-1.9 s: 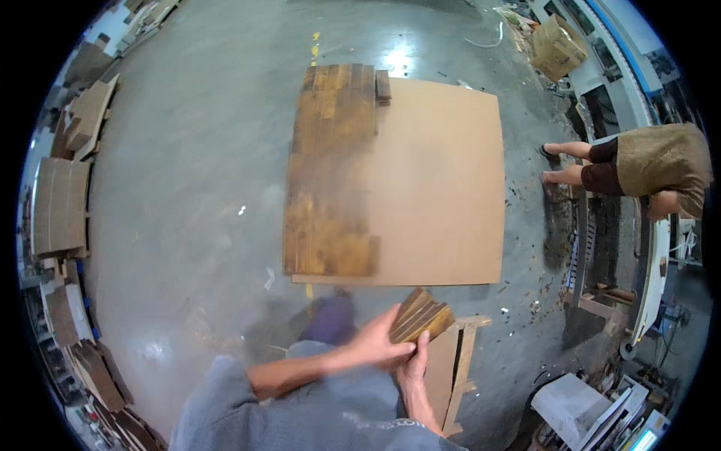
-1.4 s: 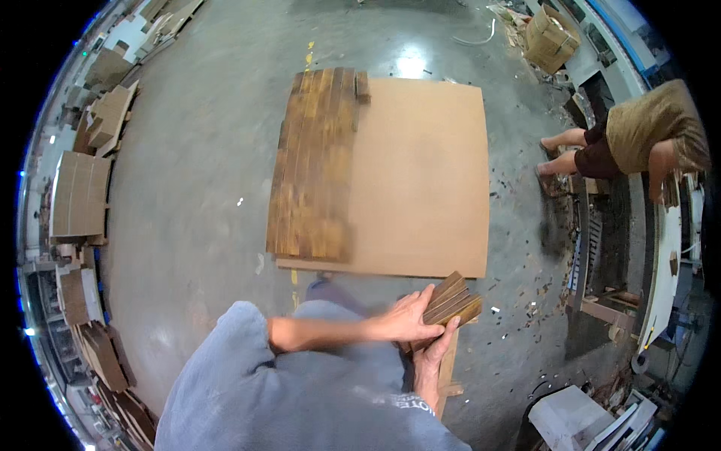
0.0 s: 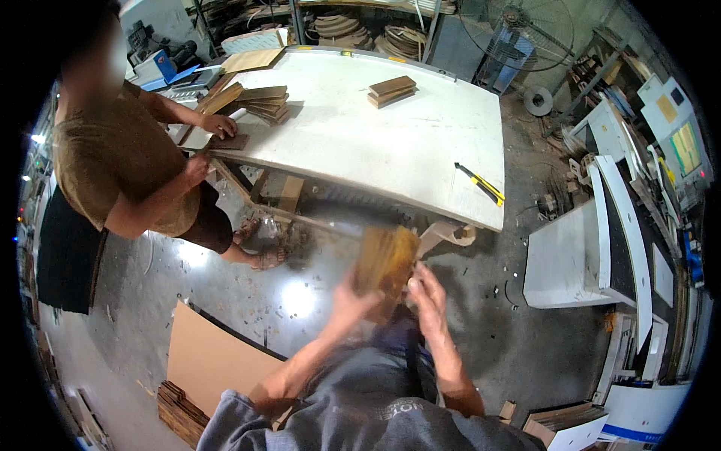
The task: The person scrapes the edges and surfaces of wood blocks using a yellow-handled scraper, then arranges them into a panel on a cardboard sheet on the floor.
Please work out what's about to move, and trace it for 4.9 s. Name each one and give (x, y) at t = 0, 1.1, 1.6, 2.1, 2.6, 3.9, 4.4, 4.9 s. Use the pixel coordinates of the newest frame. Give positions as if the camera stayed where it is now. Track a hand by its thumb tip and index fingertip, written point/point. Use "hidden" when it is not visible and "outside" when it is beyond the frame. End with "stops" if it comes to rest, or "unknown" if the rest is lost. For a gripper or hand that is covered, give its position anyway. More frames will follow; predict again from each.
stack of wood blocks: (385, 268) (353, 126) (342, 131) stops
yellow-handled scraper: (482, 184) (437, 143) (383, 160) (359, 178) (395, 194) (448, 183) (428, 210) (404, 218)
brown wood block: hidden (371, 135) (371, 135) (405, 163) (419, 212) (439, 186) (416, 195) (407, 194)
left hand: (384, 295)/(365, 261) (362, 146)/(337, 121) (391, 191)/(384, 197) (364, 202)/(358, 206) (406, 208)/(403, 213) (420, 196)/(421, 201) (414, 226)/(397, 220) (393, 224)/(384, 197)
right hand: (415, 281)/(416, 265) (439, 149)/(437, 143) (380, 131)/(379, 109) (402, 131)/(397, 139) (405, 169)/(397, 174) (453, 177)/(442, 181) (430, 190)/(418, 181) (420, 190)/(407, 181)

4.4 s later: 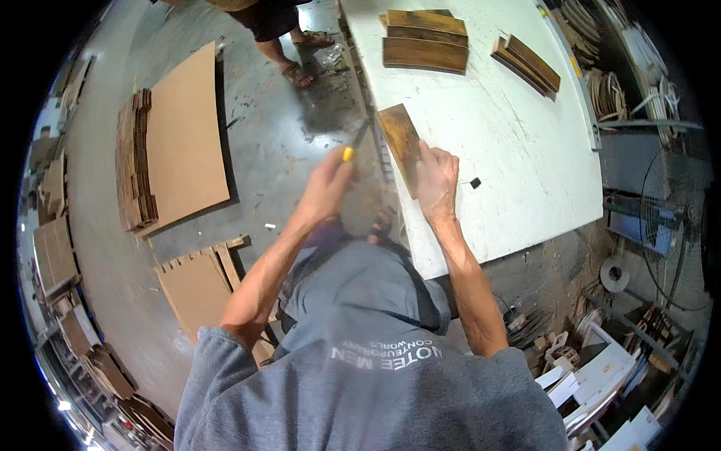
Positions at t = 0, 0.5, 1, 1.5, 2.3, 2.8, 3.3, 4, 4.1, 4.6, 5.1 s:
yellow-handled scraper: (345, 161) (337, 144) (348, 167) (359, 179) (341, 171) (340, 150) (362, 203) (313, 197) (298, 184) (324, 171) (322, 170)
brown wood block: (404, 150) (398, 139) (398, 141) (396, 141) (447, 167) (406, 161) (408, 163) (405, 161) (403, 162) (365, 175) (367, 173)
left hand: (351, 165)/(352, 144) (348, 142)/(370, 111) (362, 175)/(387, 144) (366, 191)/(396, 163) (350, 173)/(369, 146) (349, 151)/(373, 122) (367, 207)/(396, 180) (316, 200)/(323, 169) (311, 188)/(307, 164) (341, 147)/(344, 144) (336, 145)/(336, 147)
right hand: (424, 165)/(423, 143) (415, 152)/(413, 130) (422, 152)/(416, 130) (421, 147)/(418, 133) (463, 163)/(466, 138) (418, 154)/(419, 135) (427, 155)/(422, 136) (393, 170)/(411, 135) (393, 172)/(409, 139) (380, 169)/(371, 177) (392, 177)/(382, 171)

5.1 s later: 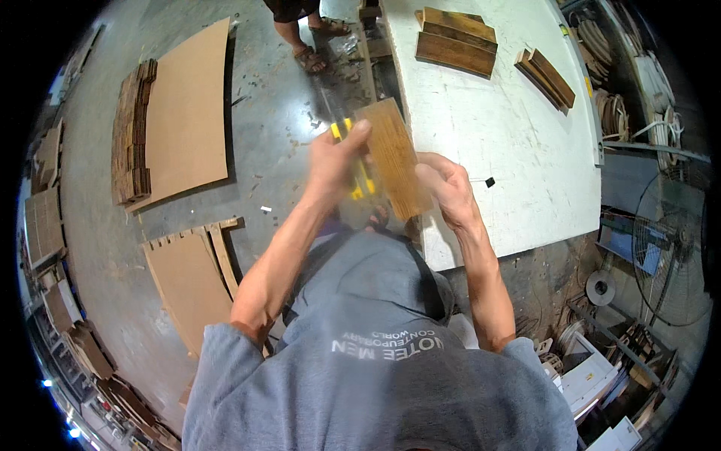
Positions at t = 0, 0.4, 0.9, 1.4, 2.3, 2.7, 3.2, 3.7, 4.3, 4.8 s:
yellow-handled scraper: (349, 150) (373, 170) (379, 164) (369, 131) (372, 146) (347, 162) (358, 159) (375, 125) (382, 222) (328, 190)
brown wood block: (394, 159) (409, 151) (411, 147) (426, 143) (421, 141) (415, 136) (448, 151) (428, 152) (428, 153) (473, 140)
left hand: (369, 127)/(366, 129) (399, 162)/(391, 155) (401, 158)/(395, 156) (378, 130)/(399, 103) (385, 172)/(410, 141) (356, 167)/(354, 135) (371, 162)/(387, 133) (383, 126)/(412, 104) (386, 226)/(422, 218) (339, 172)/(341, 164)
right hand: (421, 165)/(408, 159) (433, 161)/(419, 154) (434, 167)/(430, 149) (442, 160)/(449, 145) (443, 154)/(442, 143) (430, 167)/(430, 140) (455, 148)/(469, 127) (437, 148)/(443, 124) (438, 149)/(442, 127) (467, 162)/(479, 132)

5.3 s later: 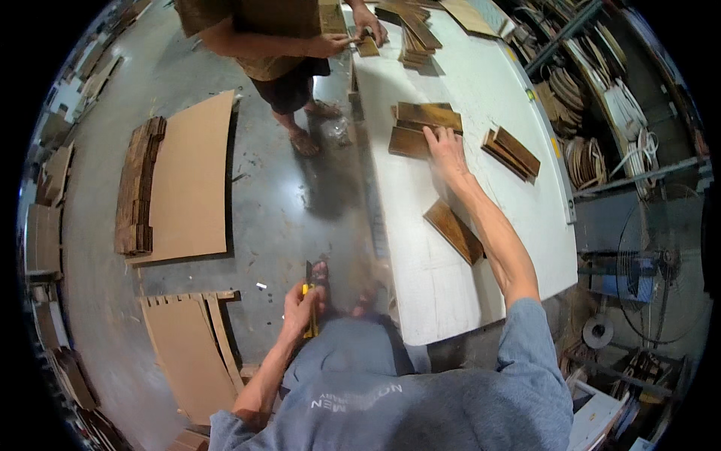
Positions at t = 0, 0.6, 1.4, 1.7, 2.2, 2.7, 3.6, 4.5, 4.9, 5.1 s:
yellow-handled scraper: (309, 302) (340, 268) (360, 249) (368, 307) (355, 261) (362, 313) (356, 239) (354, 243) (349, 245) (365, 277)
brown wood block: (421, 144) (403, 257) (404, 258) (405, 258) (403, 261) (404, 261) (400, 252) stops
left hand: (316, 289)/(319, 287) (350, 269)/(355, 244) (368, 258)/(391, 233) (371, 309)/(404, 298) (362, 261)/(390, 243) (369, 320)/(398, 311) (360, 241)/(380, 214) (362, 254)/(382, 226) (362, 258)/(375, 226) (375, 287)/(398, 263)
right hand: (433, 157)/(429, 131) (405, 266)/(423, 242) (426, 260)/(422, 242) (424, 259)/(421, 244) (424, 258)/(419, 247) (421, 257)/(421, 245) (412, 273)/(428, 246) (414, 267)/(416, 253) stops

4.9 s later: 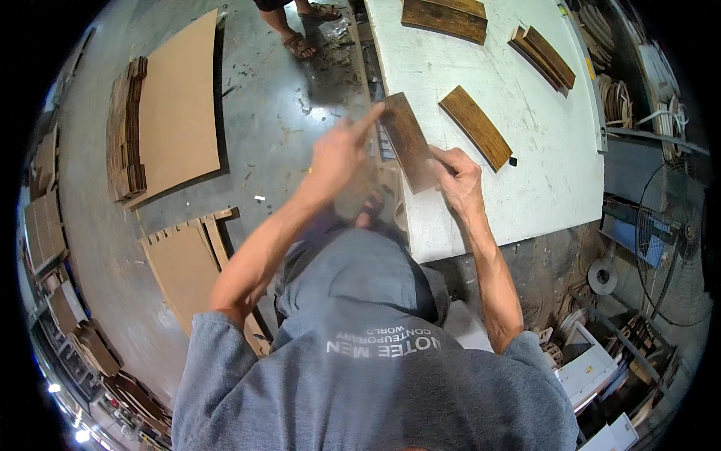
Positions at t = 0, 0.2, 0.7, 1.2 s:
yellow-handled scraper: (349, 138) (369, 176) (361, 161) (355, 137)
left hand: (365, 154)/(382, 115) (380, 188)/(410, 161) (375, 171)/(402, 146) (370, 140)/(385, 110)

